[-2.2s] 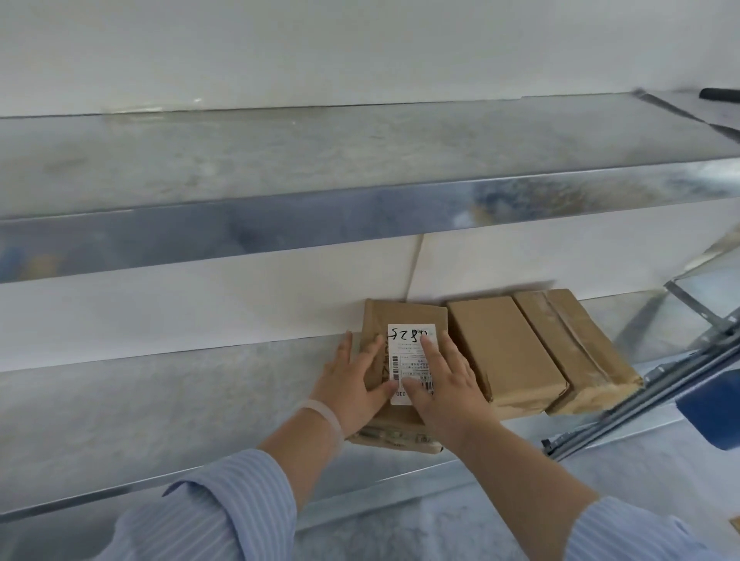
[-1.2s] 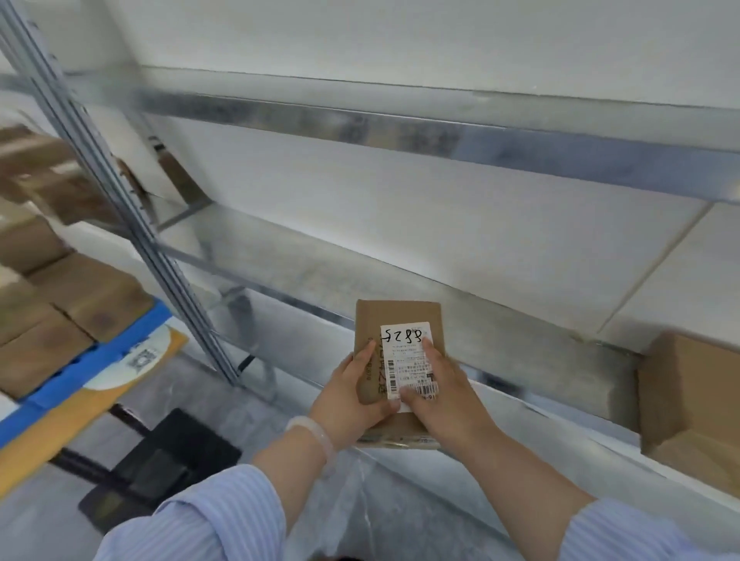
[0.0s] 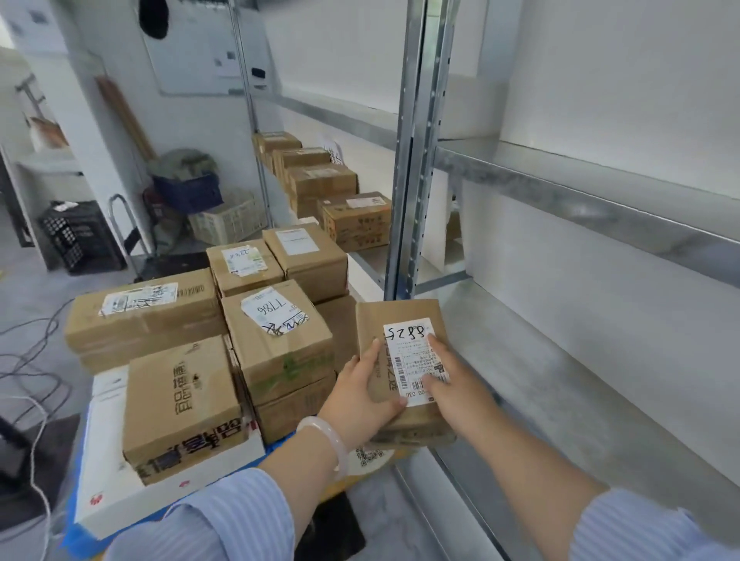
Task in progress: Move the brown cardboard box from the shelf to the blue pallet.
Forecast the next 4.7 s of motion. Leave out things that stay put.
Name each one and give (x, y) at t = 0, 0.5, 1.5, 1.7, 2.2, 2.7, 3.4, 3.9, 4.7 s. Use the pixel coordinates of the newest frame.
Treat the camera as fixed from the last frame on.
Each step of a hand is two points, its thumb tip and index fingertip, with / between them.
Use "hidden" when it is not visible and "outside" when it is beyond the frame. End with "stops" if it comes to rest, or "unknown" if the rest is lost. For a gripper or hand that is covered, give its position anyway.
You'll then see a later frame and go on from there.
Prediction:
brown box with 8825 label: (405, 368) (367, 322) (348, 310) (357, 313) stops
left hand: (405, 396)/(377, 333) (360, 331)/(349, 297) (356, 339)/(341, 308) (365, 336)/(352, 300) (468, 449)/(469, 386) outside unknown
right hand: (424, 373)/(427, 332) (381, 315)/(377, 287) (364, 303)/(365, 274) (383, 321)/(383, 281) (473, 475)/(502, 407) outside unknown

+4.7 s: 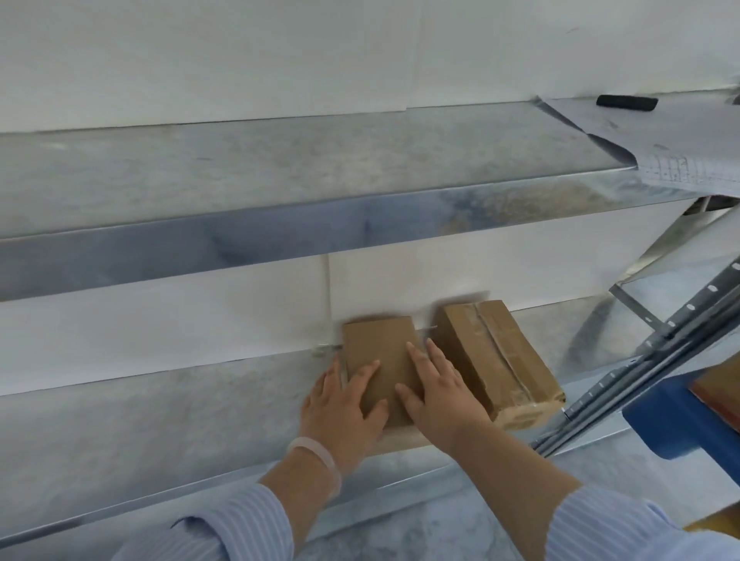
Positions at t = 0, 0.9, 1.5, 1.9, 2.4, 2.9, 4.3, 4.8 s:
plain brown box: (384, 376) outside hidden hidden hidden hidden hidden hidden
left hand: (384, 399)/(374, 358) outside unknown
right hand: (395, 381)/(410, 338) outside unknown

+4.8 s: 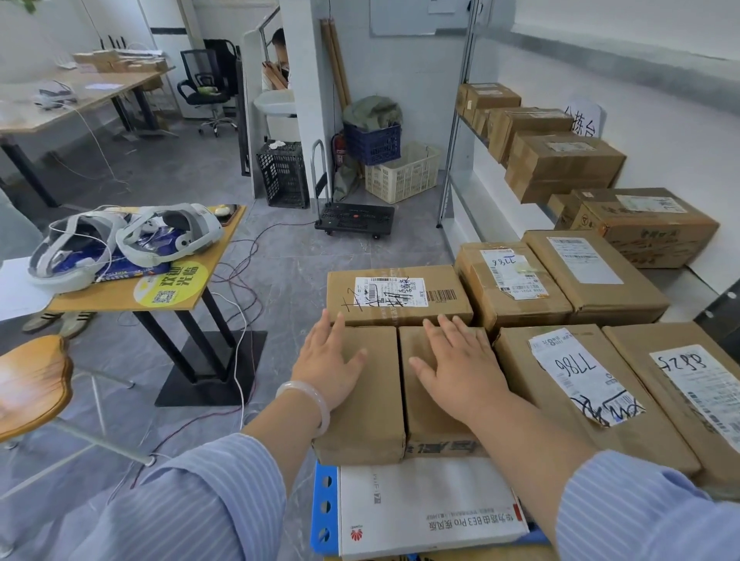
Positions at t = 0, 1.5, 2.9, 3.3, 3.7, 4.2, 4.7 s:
left hand: (363, 346)/(338, 308) (384, 374)/(365, 332) outside unknown
right hand: (413, 353)/(427, 314) (416, 362)/(423, 326) outside unknown

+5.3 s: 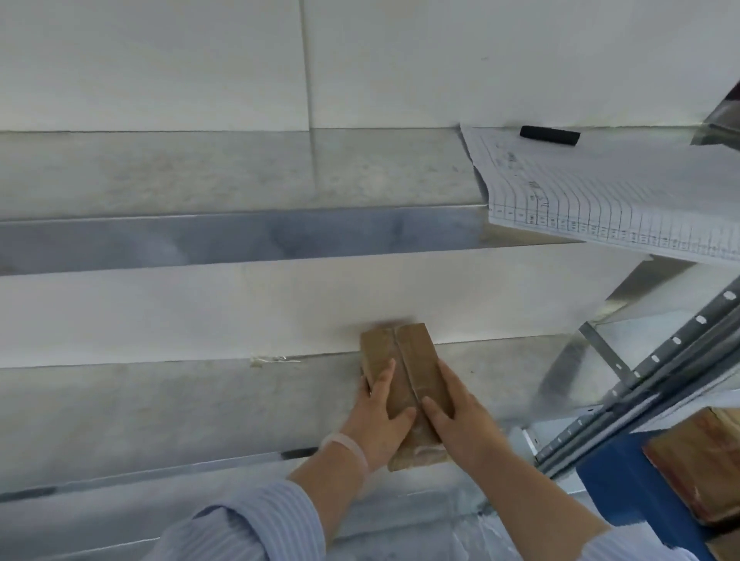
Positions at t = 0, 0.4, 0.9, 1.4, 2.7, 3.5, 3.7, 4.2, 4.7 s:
brown box with clear tape seam: (406, 391) (285, 419) outside hidden hidden hidden hidden hidden hidden
left hand: (414, 405)/(392, 355) (295, 437)/(251, 389) outside unknown
right hand: (424, 397)/(439, 357) (304, 422)/(312, 363) outside unknown

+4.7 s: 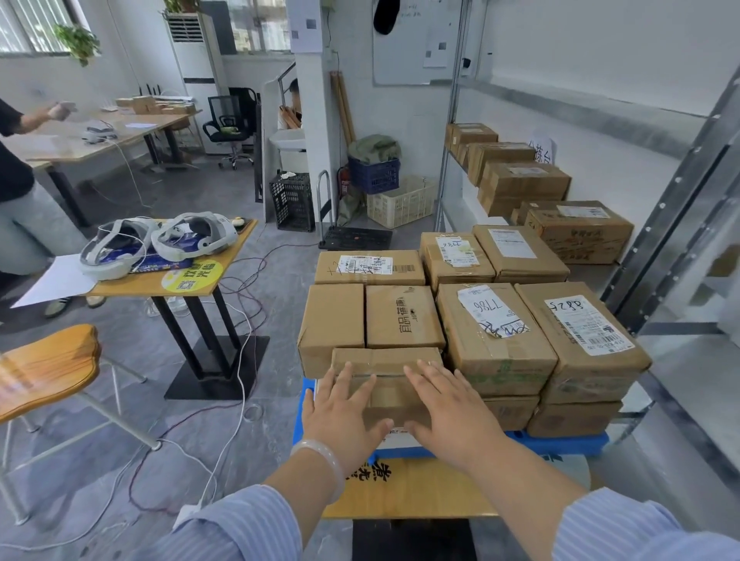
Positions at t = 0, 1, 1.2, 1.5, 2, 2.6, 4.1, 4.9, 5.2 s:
brown box with clear tape seam: (387, 384) (388, 416) stops
left hand: (390, 414)/(371, 368) (508, 401)/(492, 348) (509, 400)/(491, 349) (509, 391)/(489, 341) (488, 303)/(472, 273) (510, 268)/(500, 247) (468, 274)/(457, 256) (357, 286)/(349, 270) (360, 289)/(351, 272)
right hand: (403, 416)/(406, 358) (574, 386)/(587, 345) (573, 389)/(586, 343) (579, 377)/(587, 336) (541, 293)/(548, 264) (545, 257)/(552, 239) (525, 250)/(530, 235) (389, 285)/(388, 266) (390, 288)/(392, 268)

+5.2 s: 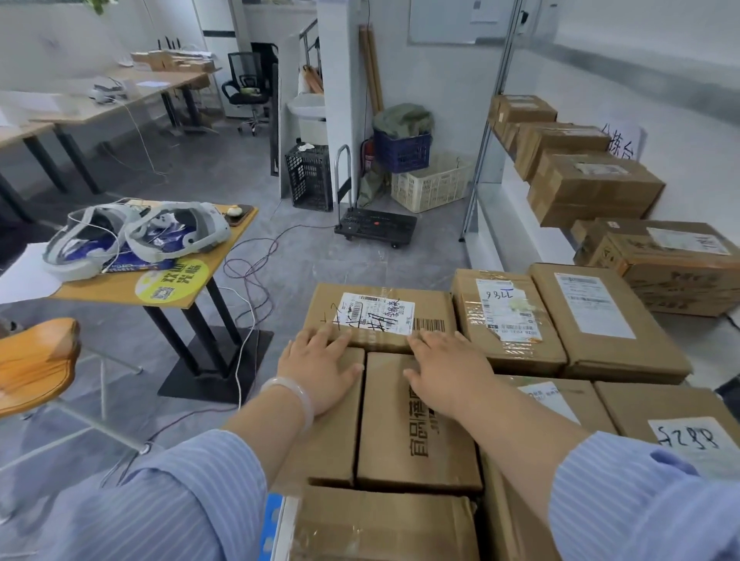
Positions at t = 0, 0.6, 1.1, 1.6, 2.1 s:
left hand: (359, 360)/(350, 325) (350, 423)/(348, 371) (354, 422)/(350, 370) (356, 556)/(365, 460) outside/(357, 493)
right hand: (403, 364)/(408, 326) (388, 434)/(392, 376) (391, 440)/(393, 381) outside/(380, 458) outside/(377, 496)

